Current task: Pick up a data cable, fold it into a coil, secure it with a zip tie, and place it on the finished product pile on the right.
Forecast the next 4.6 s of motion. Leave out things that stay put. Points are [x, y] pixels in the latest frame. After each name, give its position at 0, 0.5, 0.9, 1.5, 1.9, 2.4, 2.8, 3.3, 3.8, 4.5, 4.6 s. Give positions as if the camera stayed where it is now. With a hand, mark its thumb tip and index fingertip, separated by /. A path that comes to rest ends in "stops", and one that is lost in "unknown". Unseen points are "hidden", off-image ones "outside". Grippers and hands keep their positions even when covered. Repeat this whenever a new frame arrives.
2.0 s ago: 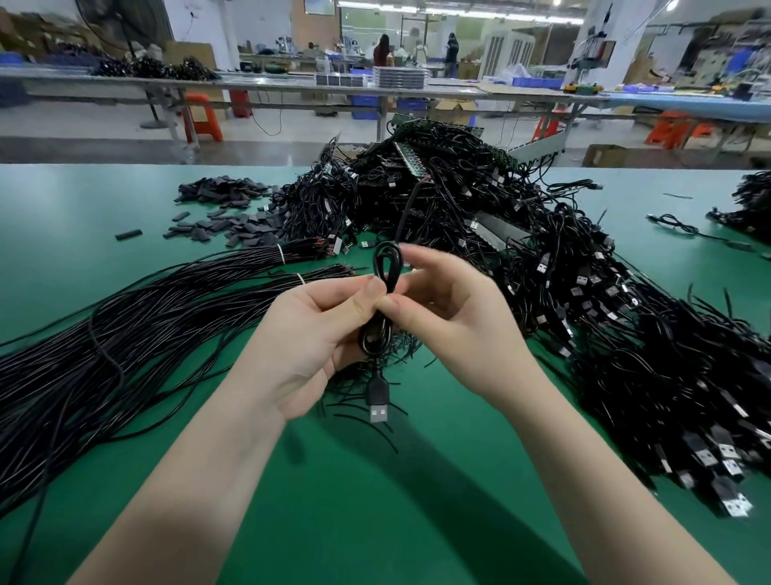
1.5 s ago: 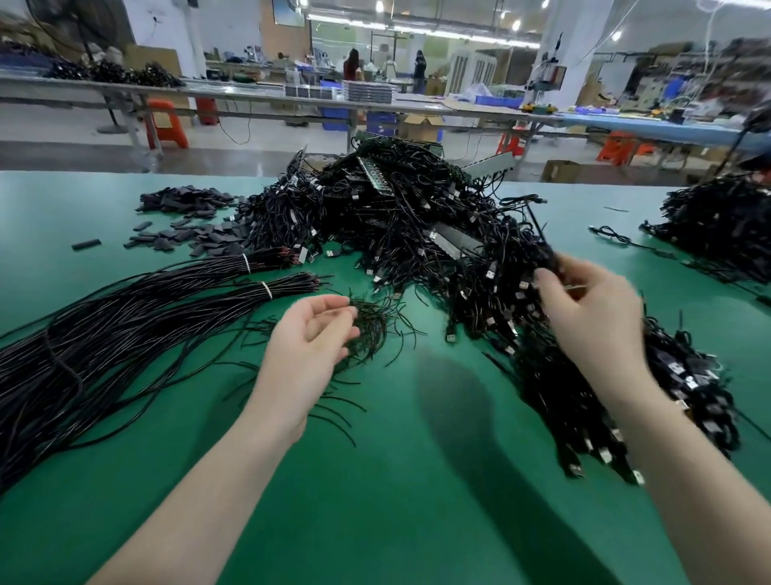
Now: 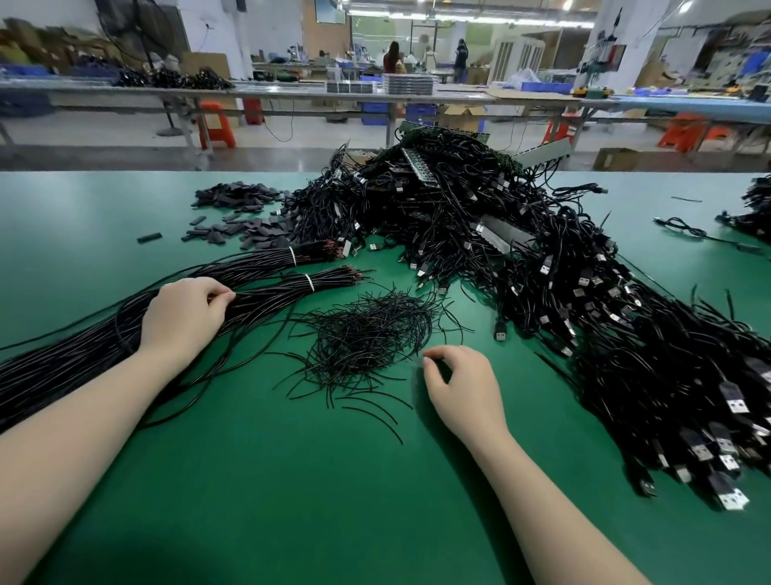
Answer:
black USB cable: hidden hidden hidden [191, 297] [165, 283] [302, 258] [430, 221] [553, 378] [473, 327] [404, 288] [397, 302]
left hand: [229, 290]/[230, 294] [229, 285]/[224, 292] [188, 272]/[191, 278] [184, 303]/[191, 298] [125, 366]/[136, 376] [132, 410]/[120, 424] [119, 493]/[78, 494] [208, 451]/[204, 410] [356, 368]/[356, 370] [413, 213]/[467, 250] [393, 202]/[456, 241]
right hand: [428, 355]/[422, 353] [428, 356]/[422, 357] [429, 354]/[421, 356] [362, 358]/[369, 304] [206, 181]/[216, 183] [489, 127]/[479, 133] outside/[636, 3] [765, 341]/outside [470, 402]/[485, 321] [406, 301]/[371, 337] [394, 320]/[358, 362]

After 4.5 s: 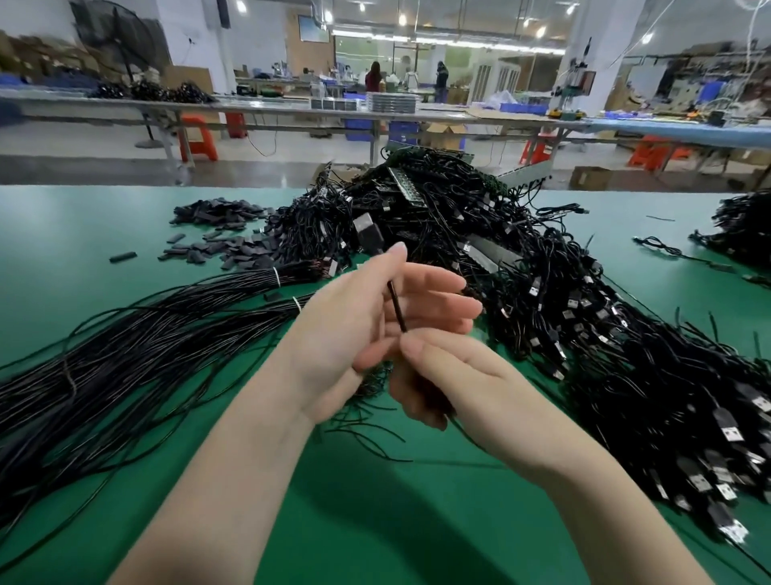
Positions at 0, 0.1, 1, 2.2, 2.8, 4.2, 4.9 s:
black USB cable: [401, 323] [394, 338] [382, 327] [361, 322] [382, 305] [433, 466] [240, 389]
left hand: [409, 244]/[467, 284] [389, 234]/[457, 276] [376, 229]/[464, 259] [389, 235]/[442, 294] [374, 225]/[439, 256] [429, 472]/[420, 420] [236, 395]/[243, 419]
right hand: [402, 336]/[366, 376] [390, 356]/[352, 402] [394, 370]/[398, 427] [372, 396]/[395, 444] [400, 351]/[383, 405] [403, 441]/[419, 475] [382, 375]/[374, 358]

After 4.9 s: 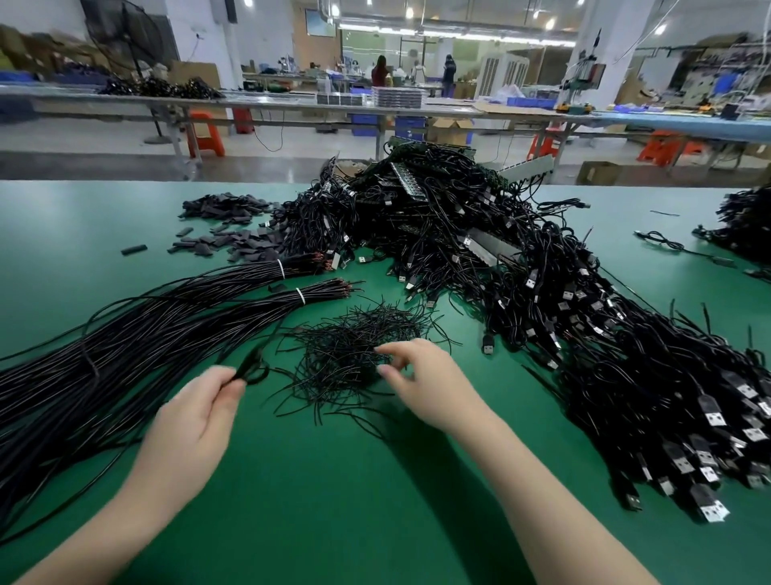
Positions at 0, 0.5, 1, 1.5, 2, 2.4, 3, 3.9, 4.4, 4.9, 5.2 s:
black USB cable: [245, 372] [330, 332] [343, 334] [384, 350] [394, 362] [431, 403] [373, 349] [385, 348] [398, 352] [416, 372] [405, 379]
thin black tie: hidden hidden [380, 371] [388, 363] [398, 355] [433, 386] [374, 366] [385, 366] [392, 366] [398, 368] [402, 369]
left hand: [240, 377]/[247, 400] [328, 337]/[339, 350] [337, 334]/[345, 353] [376, 352]/[368, 375] [391, 360]/[380, 367] [433, 393]/[404, 395] [361, 336]/[375, 348] [371, 344]/[379, 356] [385, 345]/[381, 372] [413, 360]/[405, 391] [401, 354]/[401, 383]
right hand: [379, 362]/[373, 345] [362, 360]/[357, 345] [375, 362]/[380, 360] [391, 352]/[395, 352] [403, 349]/[410, 352] [431, 376]/[440, 381] [379, 362]/[381, 371] [379, 363]/[373, 369] [388, 366]/[399, 380] [418, 365]/[422, 374] [405, 374]/[413, 384]

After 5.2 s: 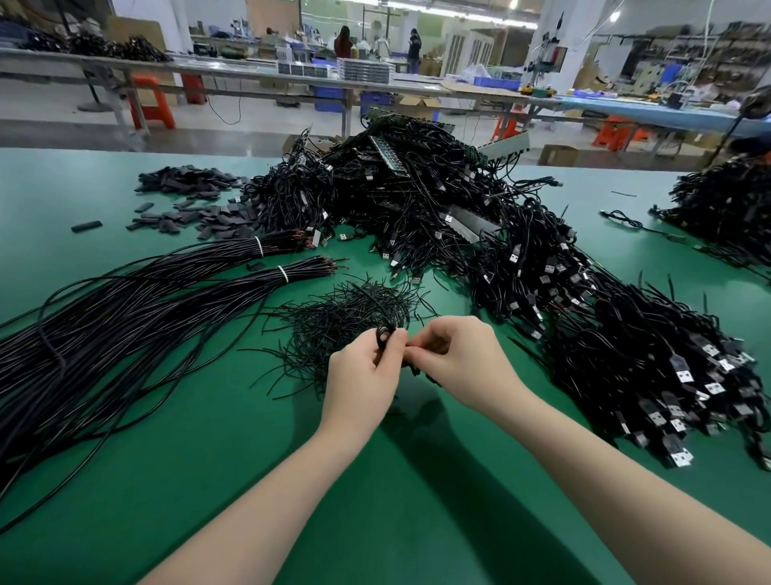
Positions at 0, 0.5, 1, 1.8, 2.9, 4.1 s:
black USB cable: [404, 352] [409, 360] [406, 348] [415, 369] stops
thin black tie: [402, 343] [408, 344] [416, 346] [427, 364] [432, 363] [434, 361]
left hand: [399, 328]/[399, 357] [402, 335]/[402, 356] [417, 346]/[412, 355] [430, 369]/[432, 358] [441, 367]/[443, 372] [430, 375]/[435, 361]
right hand: [403, 348]/[412, 357] [407, 343]/[411, 353] [414, 349]/[413, 359] [423, 368]/[428, 376] [449, 357]/[442, 362] [425, 371]/[432, 379]

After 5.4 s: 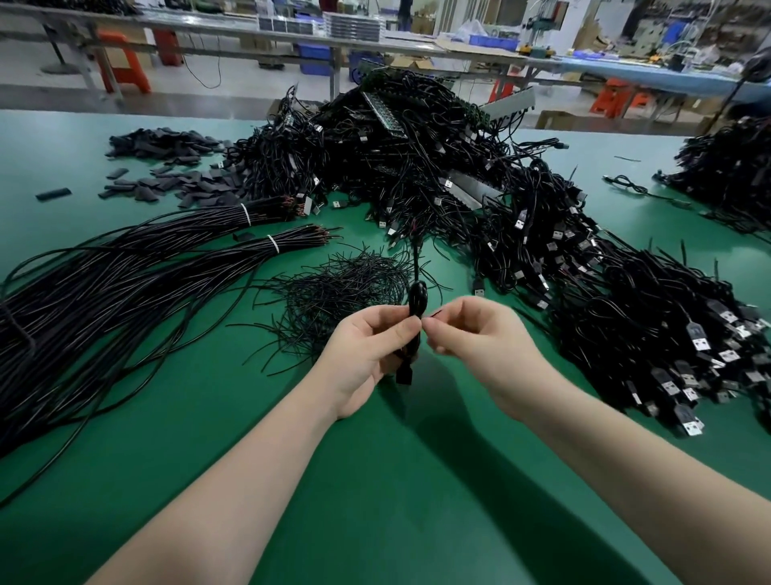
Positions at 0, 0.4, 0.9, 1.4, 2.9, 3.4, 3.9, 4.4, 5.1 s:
black USB cable: [413, 323] [398, 318] [412, 324] [406, 323] [410, 324] [411, 336] hidden hidden hidden
thin black tie: [425, 317] [412, 307] [419, 318] [419, 318] [412, 324] [413, 338] hidden hidden hidden
left hand: [417, 325]/[421, 317] [402, 310]/[404, 304] [415, 320]/[422, 311] [408, 317]/[411, 306] [411, 313]/[428, 323] [416, 325]/[421, 339] [408, 311]/[429, 310] [395, 278]/[423, 277] [158, 249]/[156, 253]
right hand: [421, 323]/[429, 330] [413, 305]/[407, 318] [416, 314]/[415, 327] [426, 302]/[422, 327] [412, 324]/[432, 297] [411, 341]/[401, 323] [656, 279]/[691, 266] [564, 262]/[604, 228] [422, 332]/[421, 333]

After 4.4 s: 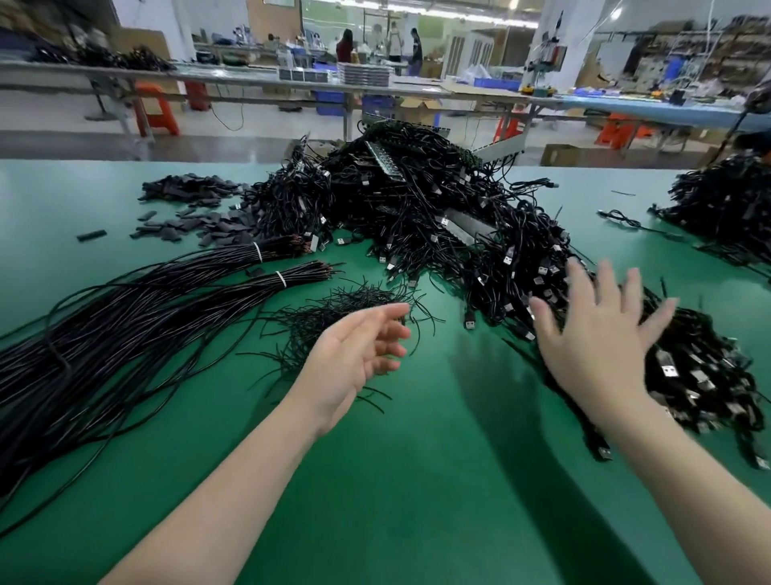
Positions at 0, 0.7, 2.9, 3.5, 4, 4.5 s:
black USB cable: hidden hidden [166, 282] [376, 370] [377, 240] [334, 312]
left hand: [381, 313]/[407, 312] [178, 285]/[176, 288] unknown
right hand: [538, 298]/[576, 266] [412, 362]/[412, 362] [339, 111]/[331, 123] [622, 417]/[624, 408] [378, 249]/[366, 290] [338, 356]/[353, 390]

